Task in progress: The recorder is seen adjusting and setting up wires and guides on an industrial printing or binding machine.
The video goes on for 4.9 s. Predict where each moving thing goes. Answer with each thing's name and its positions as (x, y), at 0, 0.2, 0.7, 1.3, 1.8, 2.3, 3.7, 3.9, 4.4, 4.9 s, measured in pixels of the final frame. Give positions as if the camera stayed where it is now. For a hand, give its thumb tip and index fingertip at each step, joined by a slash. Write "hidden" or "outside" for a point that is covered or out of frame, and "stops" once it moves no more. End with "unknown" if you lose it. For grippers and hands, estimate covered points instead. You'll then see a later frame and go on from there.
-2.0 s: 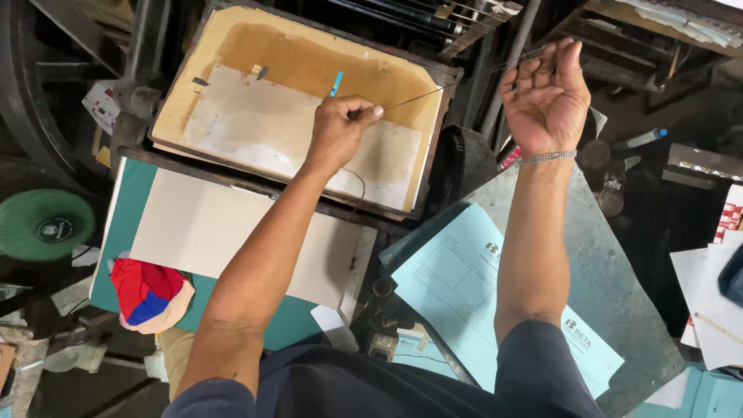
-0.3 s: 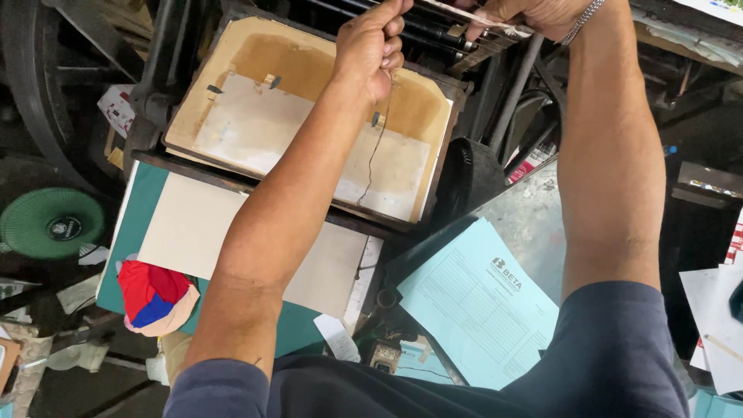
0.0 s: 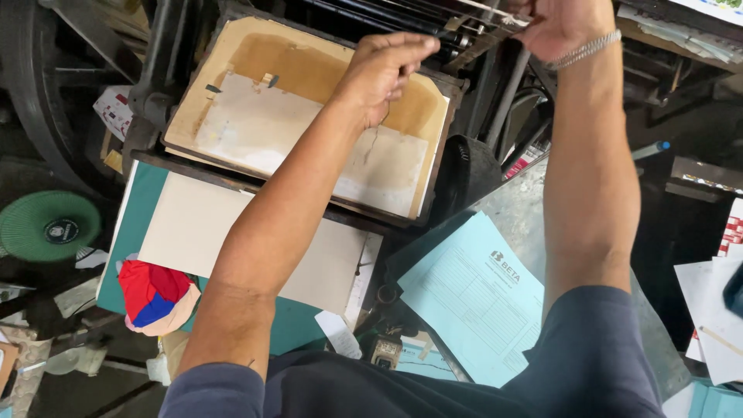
thin brown string: (376, 134) (450, 57) (436, 52) (488, 93) (493, 95) (479, 115) (395, 137) (387, 142) (391, 142) (386, 152)
hinged metal frisket frame with strings and yellow guides: (470, 26) (455, 76) stops
left hand: (431, 43)/(434, 49) (429, 79)/(432, 85) (390, 58)/(398, 46) (415, 106)/(410, 78) (417, 121)/(416, 109) (442, 126)/(444, 123) (217, 184)/(232, 170) (226, 202)/(239, 185) (235, 207)/(249, 193) (217, 217)/(230, 203)
right hand: outside (588, 15)/(583, 26) (583, 107)/(566, 103) (454, 144)/(455, 110) (462, 161)/(462, 133) (450, 196)/(455, 154) (512, 59)/(518, 72) (521, 27)/(534, 38) (538, 18)/(539, 24) (523, 15)/(541, 26)

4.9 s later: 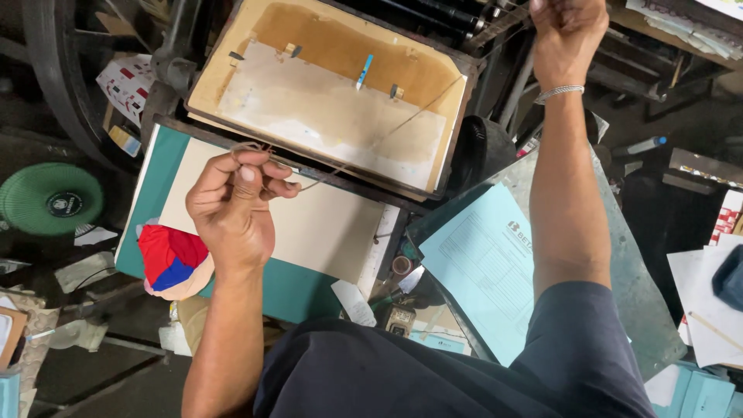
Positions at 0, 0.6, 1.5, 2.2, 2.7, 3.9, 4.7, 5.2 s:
thin brown string: (406, 121) (398, 109) (419, 137) (421, 151) (409, 118) (442, 132) (443, 120) (432, 134)
left hand: (248, 167)/(259, 156) (246, 167)/(254, 160) (283, 164)/(291, 157) (331, 175)/(340, 170) (304, 163)/(312, 157) (349, 168)/(357, 163) (322, 160)/(330, 155) (320, 162)/(326, 157)
right hand: outside/(556, 9) (553, 11)/(557, 9) (559, 31)/(557, 34) (567, 11)/(559, 21) (553, 15)/(545, 29) (565, 24)/(568, 31) unknown

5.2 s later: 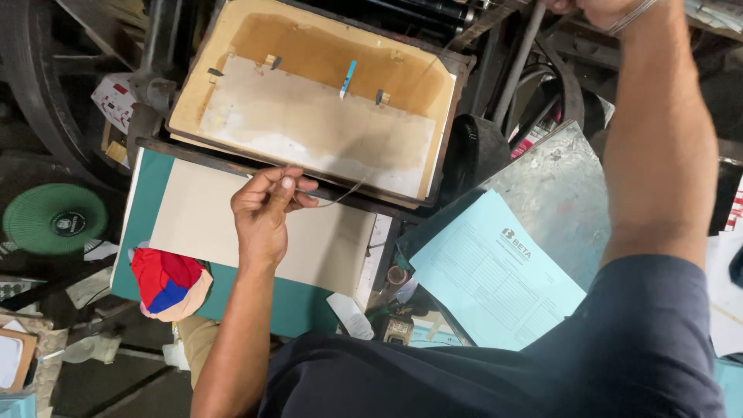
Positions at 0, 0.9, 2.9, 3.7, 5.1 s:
thin brown string: (406, 139) (373, 7) (442, 98) outside (295, 148)
hinged metal frisket frame with strings and yellow guides: (485, 21) (485, 21) hidden outside (337, 117)
left hand: (290, 179)/(297, 172) outside (488, 19)/(478, 18) (285, 16)/(277, 10) unknown
right hand: outside/(553, 3) (540, 24)/(551, 25) unknown

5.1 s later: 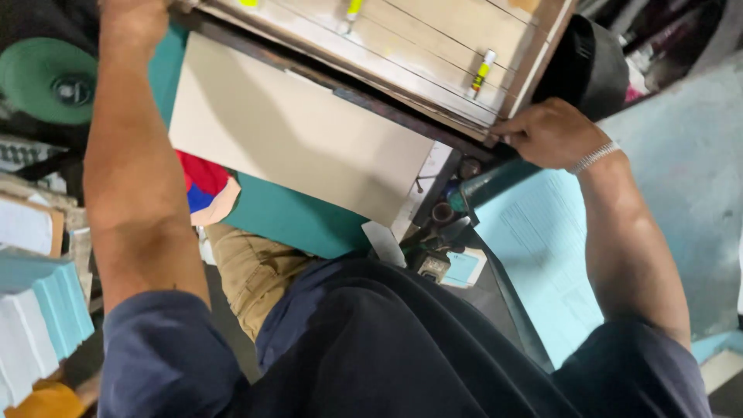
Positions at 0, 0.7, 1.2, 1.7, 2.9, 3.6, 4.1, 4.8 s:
thin brown string: (342, 72) (347, 70) (344, 63) (392, 18) outside outside outside (375, 36)
hinged metal frisket frame with strings and yellow guides: (401, 35) (395, 40) (387, 34) (614, 8) outside outside outside (397, 20)
right hand: (511, 137)/(493, 132) (499, 133)/(499, 128) (500, 139)/(510, 133) (634, 53)/(638, 49) outside outside outside (557, 122)/(563, 101)

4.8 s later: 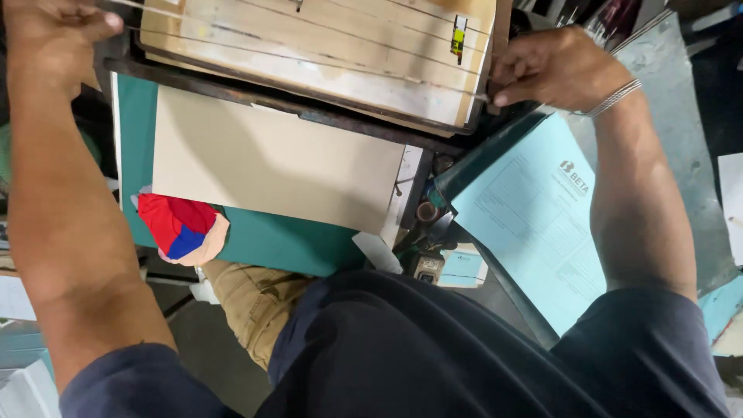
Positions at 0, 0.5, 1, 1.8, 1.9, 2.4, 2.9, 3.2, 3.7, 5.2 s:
thin brown string: (302, 49) (297, 60) (302, 59) (306, 71) (306, 64) (295, 60) (298, 61) (296, 59) (298, 57) outside
hinged metal frisket frame with strings and yellow guides: (319, 29) (319, 41) (335, 40) (338, 38) (335, 41) (321, 39) (325, 42) (323, 38) (323, 38) outside
left hand: (116, 26)/(104, 22) (115, 24)/(97, 22) (127, 31)/(113, 57) (144, 41)/(127, 59) (135, 41)/(120, 55) (128, 33)/(110, 50) (130, 31)/(110, 46) (131, 27)/(115, 41) (131, 27)/(113, 37) outside
right hand: (497, 97)/(499, 75) (469, 129)/(474, 117) (462, 129)/(467, 117) (462, 133)/(467, 119) (463, 126)/(464, 115) (457, 119)/(461, 108) (454, 126)/(461, 109) (453, 128)/(465, 110) (456, 114)/(464, 105) outside

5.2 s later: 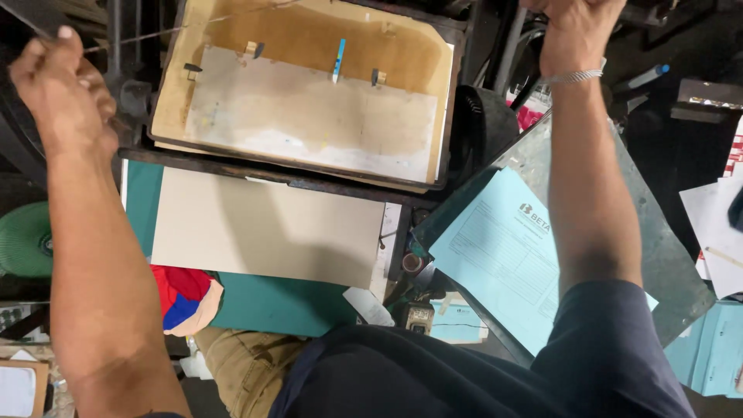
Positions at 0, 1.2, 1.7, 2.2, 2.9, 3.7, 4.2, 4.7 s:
thin brown string: (238, 14) (293, 31) (290, 12) (292, 10) (291, 13) (313, 31) (278, 13) (289, 20)
hinged metal frisket frame with strings and yellow guides: (460, 6) outside hidden hidden outside stops
left hand: (66, 37)/(60, 69) (133, 52)/(127, 84) (122, 48)/(116, 82) (120, 48)/(115, 81) (115, 40)/(109, 75) (136, 35)/(127, 64) (122, 41)/(113, 69) (117, 31)/(107, 63)

